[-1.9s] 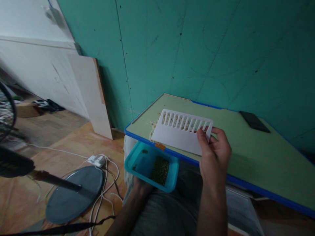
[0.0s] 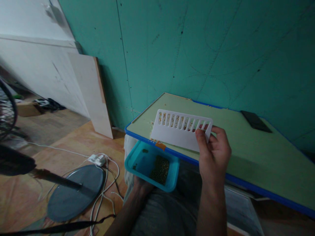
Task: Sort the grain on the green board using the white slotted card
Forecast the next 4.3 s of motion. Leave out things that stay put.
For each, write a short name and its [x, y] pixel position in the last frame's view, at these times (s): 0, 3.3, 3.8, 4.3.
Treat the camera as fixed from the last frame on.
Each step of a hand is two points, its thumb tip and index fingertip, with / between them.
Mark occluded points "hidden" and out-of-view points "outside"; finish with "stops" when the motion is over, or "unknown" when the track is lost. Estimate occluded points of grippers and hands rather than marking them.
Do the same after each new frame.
pile of mixed grain: [164, 122] [162, 123] [159, 124] [157, 124]

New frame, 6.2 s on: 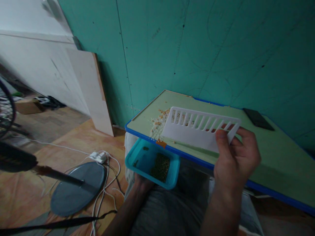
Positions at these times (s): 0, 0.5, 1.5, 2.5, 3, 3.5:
white slotted card: [201, 130] [203, 132] [202, 133] [188, 131] [198, 127] [198, 131]
teal plastic container: [153, 163] [148, 162] [148, 162] [160, 167] [157, 166] [154, 165]
pile of mixed grain: [162, 123] [162, 123] [162, 123] [175, 120] [166, 130] [165, 121]
left hand: [145, 155]/[150, 153] [142, 154]/[145, 154] [144, 157]/[139, 160] [152, 159]/[157, 155] [150, 157]/[156, 153] [146, 157]/[153, 155]
right hand: [214, 128]/[224, 129] [216, 128]/[226, 129] [216, 127]/[227, 129] [205, 128]/[214, 130] [212, 128]/[226, 131] [211, 130]/[227, 131]

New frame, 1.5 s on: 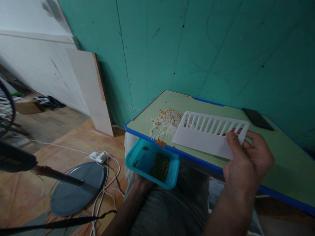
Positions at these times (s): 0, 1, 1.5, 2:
white slotted card: [210, 135] [195, 134] [205, 129] [205, 133]
teal plastic container: [153, 163] [165, 168] [162, 167] [158, 166]
pile of mixed grain: [166, 124] [181, 122] [172, 132] [170, 122]
left hand: [149, 158]/[144, 161] [156, 160]/[161, 157] [154, 158]/[161, 155] [150, 158]/[157, 156]
right hand: [224, 129]/[234, 132] [214, 131]/[221, 133] [220, 131]/[234, 133] [219, 132]/[234, 134]

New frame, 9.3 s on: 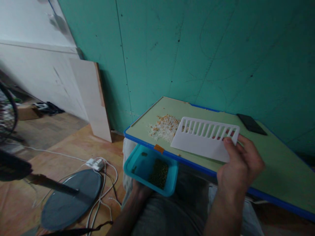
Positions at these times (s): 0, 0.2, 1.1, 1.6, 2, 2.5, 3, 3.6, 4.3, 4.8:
white slotted card: [204, 139] [204, 140] [205, 137] [216, 142] [214, 142] [215, 143] [215, 144] [210, 143] [212, 138] [213, 138]
right hand: [222, 135]/[230, 133] [222, 135]/[230, 134] [220, 141]/[229, 141] [235, 141]/[246, 140] [232, 140]/[243, 139] [235, 141]/[247, 141] [232, 139]/[244, 139] [230, 139]/[242, 140] [229, 139]/[239, 137] [228, 138]/[240, 136]

